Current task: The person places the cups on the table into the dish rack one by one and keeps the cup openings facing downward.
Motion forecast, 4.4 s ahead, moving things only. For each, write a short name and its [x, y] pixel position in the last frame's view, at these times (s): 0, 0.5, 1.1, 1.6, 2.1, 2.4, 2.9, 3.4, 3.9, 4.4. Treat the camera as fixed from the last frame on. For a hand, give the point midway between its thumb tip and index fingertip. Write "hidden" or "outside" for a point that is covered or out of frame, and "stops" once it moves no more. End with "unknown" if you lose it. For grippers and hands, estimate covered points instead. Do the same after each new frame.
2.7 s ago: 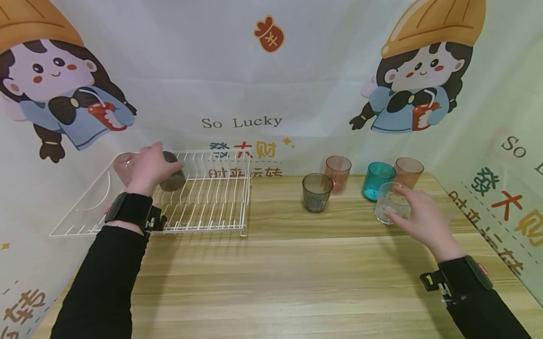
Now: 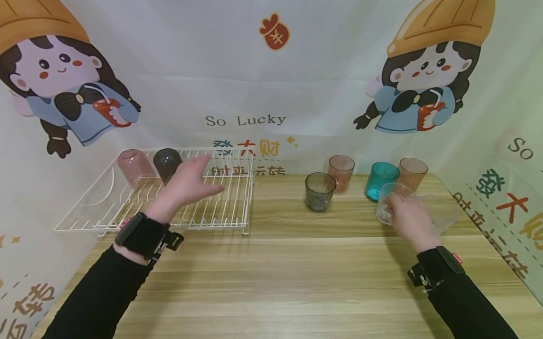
clear glass cup: [393, 203] [389, 205] [382, 204] [370, 198] [353, 192] [345, 189] [332, 184] [321, 180] [315, 179] [311, 180]
left hand: [215, 171] [225, 175] [236, 182] [242, 186] [248, 185] [253, 184] [263, 184] [273, 183] [282, 182] [290, 182]
right hand: [373, 202] [370, 206] [366, 207] [356, 203] [345, 198] [341, 196] [333, 191] [324, 188] [318, 187] [316, 189]

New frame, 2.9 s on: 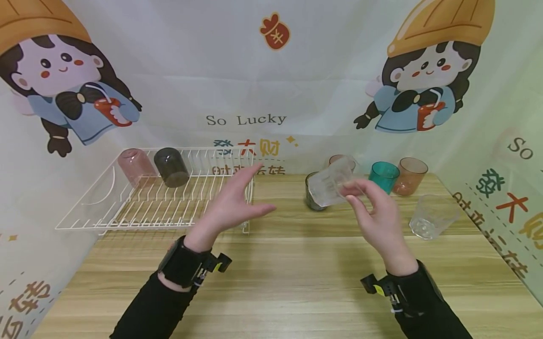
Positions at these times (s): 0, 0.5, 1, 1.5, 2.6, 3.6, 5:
clear glass cup: [332, 183] [321, 179] [315, 178] [311, 179] [307, 182] [294, 179] [258, 172]
left hand: [263, 183] [273, 182] [282, 181] [290, 181] [287, 182] [276, 177] [245, 170]
right hand: [333, 190] [324, 188] [318, 186] [316, 188] [311, 192] [319, 193] [336, 195]

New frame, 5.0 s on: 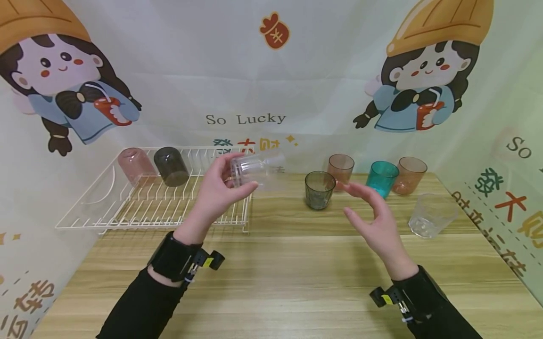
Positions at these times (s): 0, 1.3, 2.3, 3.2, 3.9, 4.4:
clear glass cup: [258, 171] [229, 163] [211, 158] [202, 159] [199, 163] [200, 165]
left hand: [245, 170] [219, 162] [206, 152] [200, 152] [199, 160] [202, 166]
right hand: [335, 194] [345, 207] [355, 214] [370, 217] [372, 217] [376, 215]

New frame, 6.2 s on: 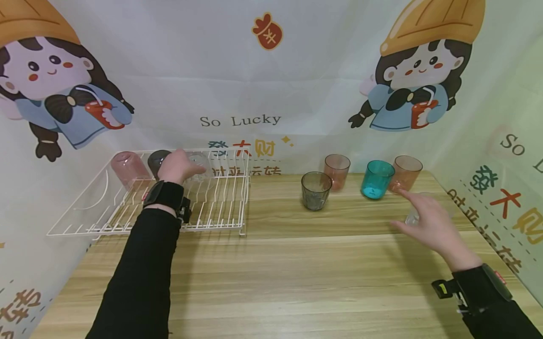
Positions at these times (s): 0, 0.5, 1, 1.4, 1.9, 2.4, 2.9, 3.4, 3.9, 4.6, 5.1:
clear glass cup: [428, 213] [428, 213] [428, 213] [428, 213] [428, 213] [425, 213] [425, 214] [417, 214] [402, 209] [382, 199] [368, 196]
left hand: [197, 170] [199, 170] [200, 169] [201, 167] [202, 164] [207, 163] [214, 166] [217, 174] [225, 180] [239, 188] [245, 190]
right hand: [379, 204] [392, 205] [397, 208] [397, 210] [396, 212] [400, 216] [402, 218] [396, 216] [385, 212] [366, 206] [353, 204]

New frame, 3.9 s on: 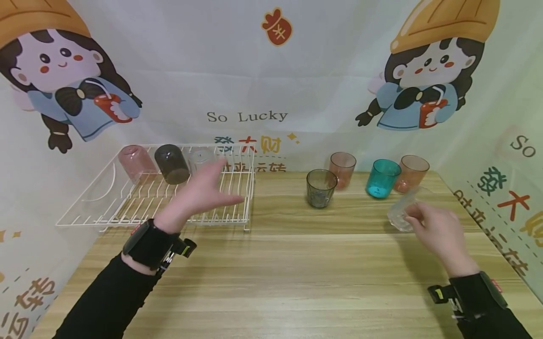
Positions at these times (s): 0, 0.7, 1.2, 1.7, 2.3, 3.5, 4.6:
clear glass cup: [409, 209] [389, 198] [375, 194] [361, 189] [347, 184] [325, 180] [317, 178]
left hand: [231, 176] [246, 184] [251, 187] [259, 186] [268, 184] [289, 183] [298, 178]
right hand: [391, 212] [371, 205] [358, 202] [348, 198] [336, 194] [319, 189] [311, 188]

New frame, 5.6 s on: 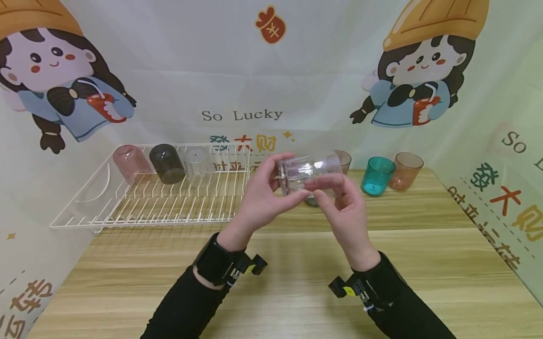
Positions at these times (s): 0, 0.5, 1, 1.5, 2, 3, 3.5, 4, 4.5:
clear glass cup: [310, 174] [305, 173] [295, 169] [289, 166] [282, 164] [250, 155] [235, 153] [225, 154] [222, 156]
left hand: [292, 175] [287, 172] [278, 169] [273, 166] [269, 165] [240, 153] [228, 152] [219, 152] [216, 152]
right hand: [306, 186] [306, 184] [311, 183] [312, 185] [310, 192] [321, 203] [328, 209] [332, 210] [335, 216]

